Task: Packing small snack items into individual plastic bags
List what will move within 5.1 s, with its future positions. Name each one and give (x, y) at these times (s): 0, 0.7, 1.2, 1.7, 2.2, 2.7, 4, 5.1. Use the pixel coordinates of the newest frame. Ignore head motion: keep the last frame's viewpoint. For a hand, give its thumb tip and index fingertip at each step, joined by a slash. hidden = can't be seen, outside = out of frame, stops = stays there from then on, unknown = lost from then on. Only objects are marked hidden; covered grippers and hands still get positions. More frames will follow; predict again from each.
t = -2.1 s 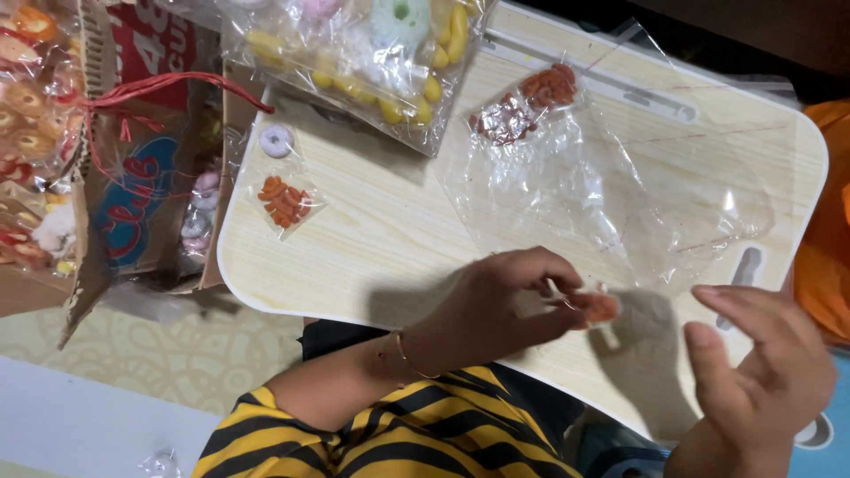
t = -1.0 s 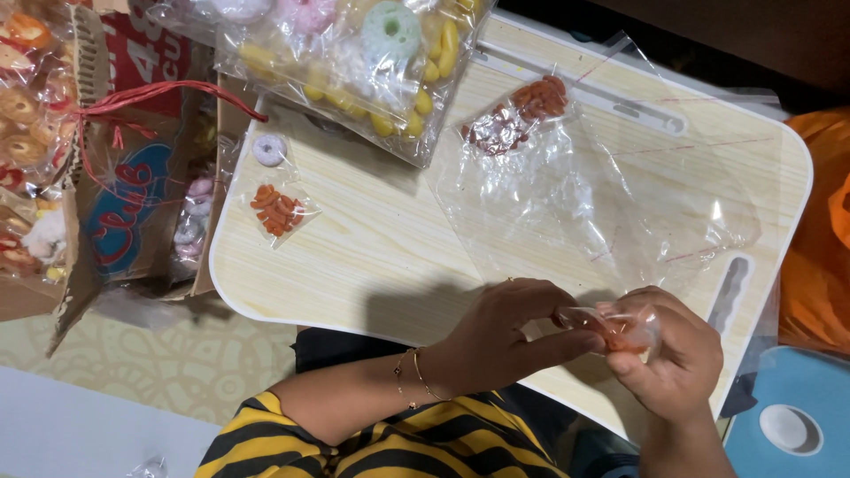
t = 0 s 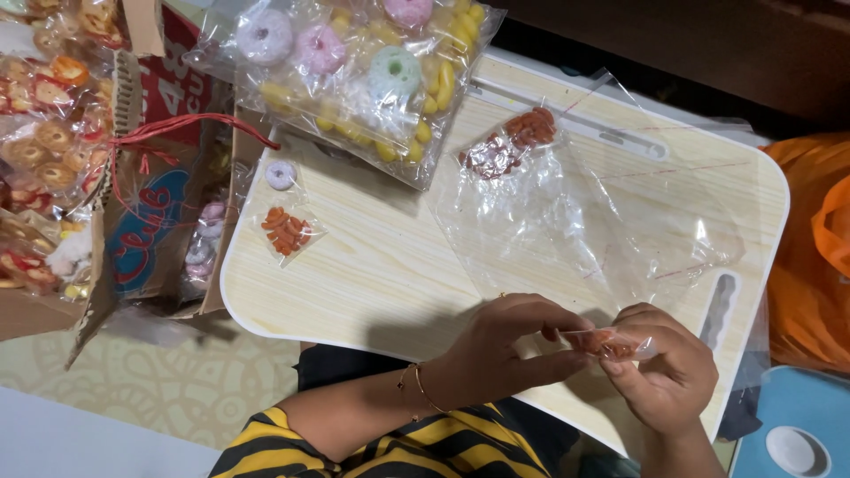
small packet of red-orange snacks: (606, 343) (595, 337) (584, 345) (587, 338) (579, 335) (589, 344) (594, 339) (595, 339)
left hand: (585, 361)/(587, 332) (587, 362)/(586, 324) (579, 354)/(582, 339) (581, 357)/(573, 331) (583, 356)/(579, 329) (586, 367)/(582, 322) (578, 357)/(563, 337) (581, 356)/(567, 341)
right hand: (605, 354)/(610, 334) (605, 356)/(610, 335) (597, 365)/(597, 331) (592, 354)/(602, 348) (599, 348)/(604, 329) (595, 357)/(602, 340) (588, 347)/(594, 329) (590, 364)/(586, 321)

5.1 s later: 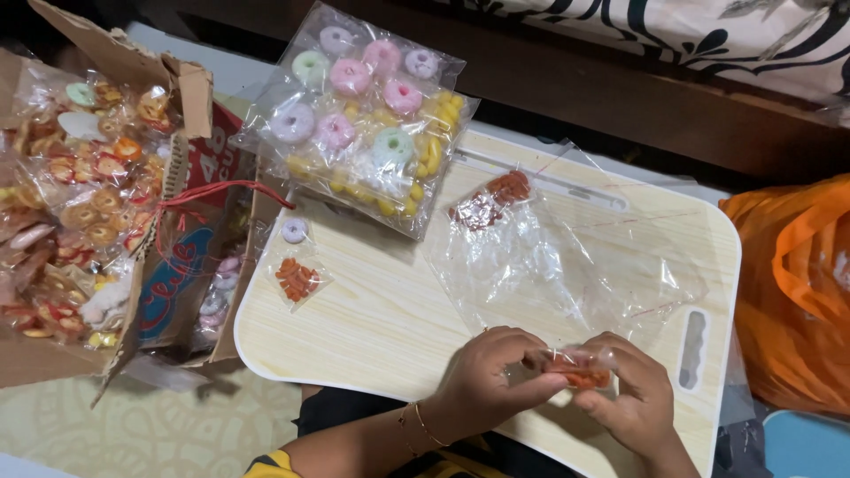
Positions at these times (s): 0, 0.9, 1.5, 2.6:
small packet of red-orange snacks: (575, 369) (564, 364) (560, 362) (552, 362)
right hand: (574, 395)/(569, 355) (561, 382)/(559, 362) (576, 379)/(572, 358) (576, 397)/(582, 354)

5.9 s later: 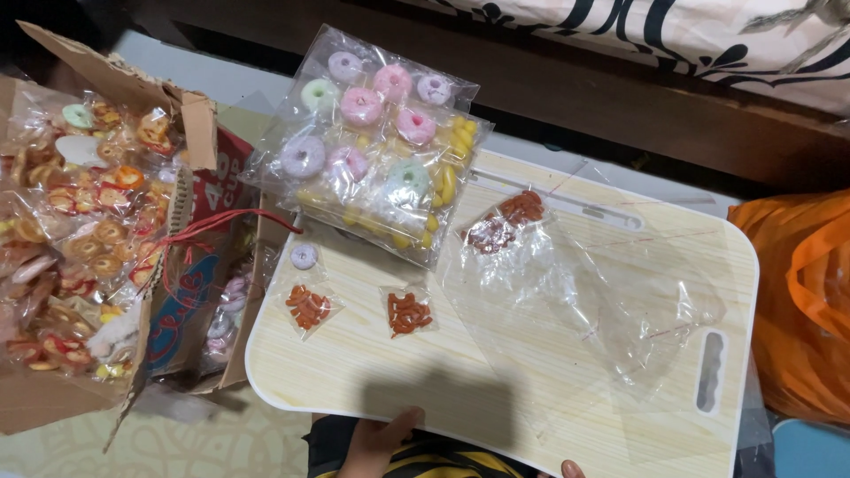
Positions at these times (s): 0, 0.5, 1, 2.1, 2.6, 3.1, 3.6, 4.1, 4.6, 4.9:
small packet of red-orange snacks: (408, 311) (408, 311) (408, 311) (412, 314) (415, 313) (418, 322) (591, 343) (590, 360) (582, 356) (581, 352)
left hand: (415, 412)/(413, 403) (431, 414)/(430, 420) (431, 432)/(434, 455) (415, 334)/(391, 300) (420, 333)/(393, 299) (419, 341)/(401, 308) (573, 367)/(572, 321) (565, 367)/(568, 349) (561, 366)/(553, 352) (558, 361)/(535, 352)

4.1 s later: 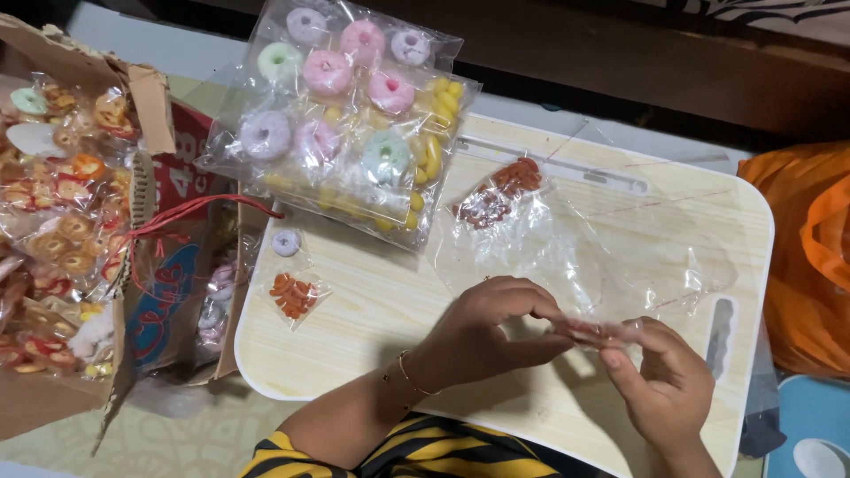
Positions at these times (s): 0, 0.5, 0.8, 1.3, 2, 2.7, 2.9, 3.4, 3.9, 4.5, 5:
small packet of red-orange snacks: (594, 332) (585, 329) (584, 325) (604, 341) (591, 327) (624, 329) (618, 330) (625, 329) (639, 376) hidden hidden
large clear plastic bag: (521, 255) (521, 255) (521, 255) (521, 255) (521, 255) (521, 255) (521, 255) (526, 261) (535, 271) stops
left hand: (567, 346)/(570, 326) (563, 345)/(554, 329) (560, 339)/(535, 330) (568, 353)/(565, 340) (564, 347)/(555, 336) (565, 347)/(561, 335) (565, 329)/(571, 334) (559, 322)/(538, 338) (572, 334)/(571, 328) (573, 336)/(584, 323) (581, 337)/(580, 324)
right hand: (606, 354)/(618, 326) (592, 354)/(596, 341) (595, 355)/(598, 334) (600, 358)/(600, 338) (607, 352)/(606, 337) (653, 345)/(657, 333) (646, 345)/(648, 334) (651, 346)/(658, 332) (669, 381)/(668, 351) (572, 361)/(565, 341) (561, 328)/(552, 301)

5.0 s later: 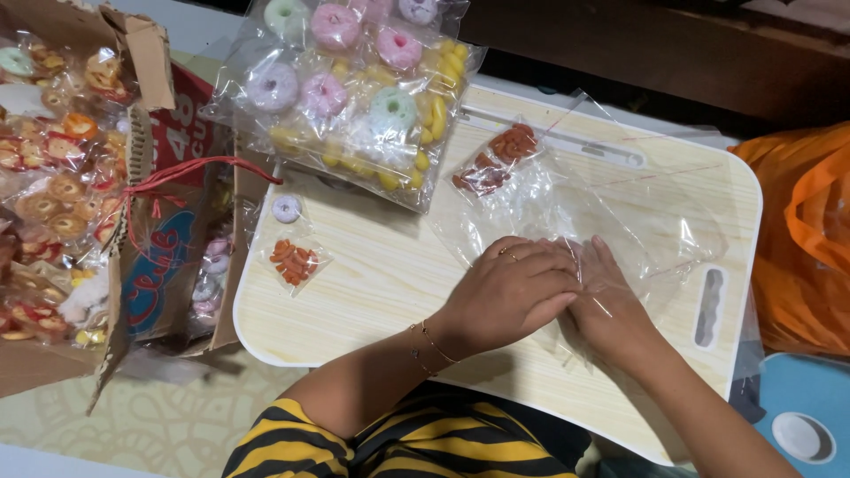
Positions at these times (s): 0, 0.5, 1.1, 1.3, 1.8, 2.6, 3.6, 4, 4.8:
small packet of red-orange snacks: hidden (486, 241) (493, 250) (496, 253) (486, 247) (485, 242) (480, 233) (480, 232) (472, 223)
large clear plastic bag: (534, 239) (537, 240) (545, 254) stops
left hand: (576, 298)/(575, 287) (578, 298)/(578, 288) (529, 277)/(536, 231) (462, 245)/(469, 206) (470, 245)/(477, 213) (468, 246)/(476, 216) (469, 244)/(478, 213) (476, 246)/(478, 214) (471, 254)/(481, 219)
right hand: (554, 298)/(546, 272) (551, 228)/(511, 240) (536, 287)/(515, 258) (521, 281)/(504, 263) (505, 283)/(495, 258) (503, 285)/(497, 264) (495, 288)/(486, 255) (500, 285)/(490, 257) (495, 277)/(478, 242)

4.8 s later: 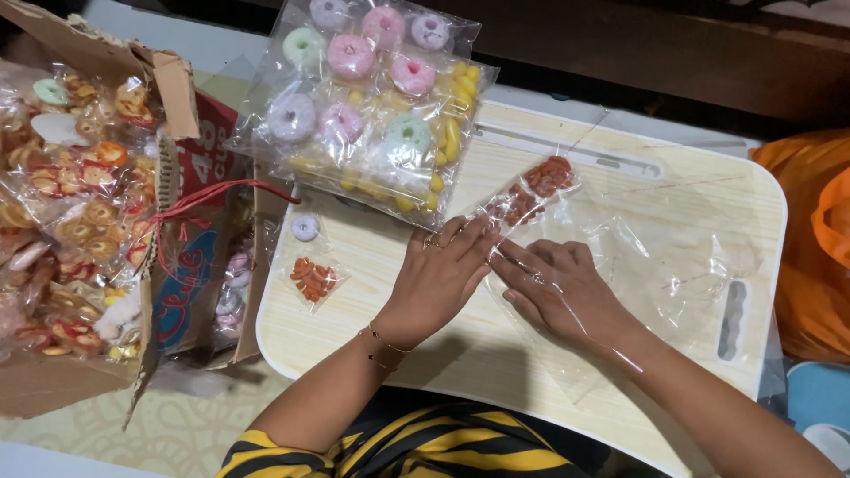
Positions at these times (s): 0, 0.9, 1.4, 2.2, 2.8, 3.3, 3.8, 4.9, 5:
small packet of red-orange snacks: (486, 239) (477, 228) hidden hidden hidden (465, 220) (462, 221) (462, 238) (462, 238)
left hand: (485, 270)/(495, 235) (481, 271)/(497, 235) (479, 272)/(492, 229) (475, 269)/(486, 228) (478, 273)/(485, 228) (477, 272)/(483, 225) (475, 273)/(481, 225) (321, 284)/(307, 270) (332, 295)/(314, 271)
right hand: (510, 294)/(493, 258) (514, 280)/(512, 229) (512, 287)/(508, 240) (490, 295)/(478, 256) (507, 279)/(515, 228) (628, 391)/(616, 344) (755, 284)/(771, 263) (704, 284)/(715, 271) (702, 282)/(704, 280)

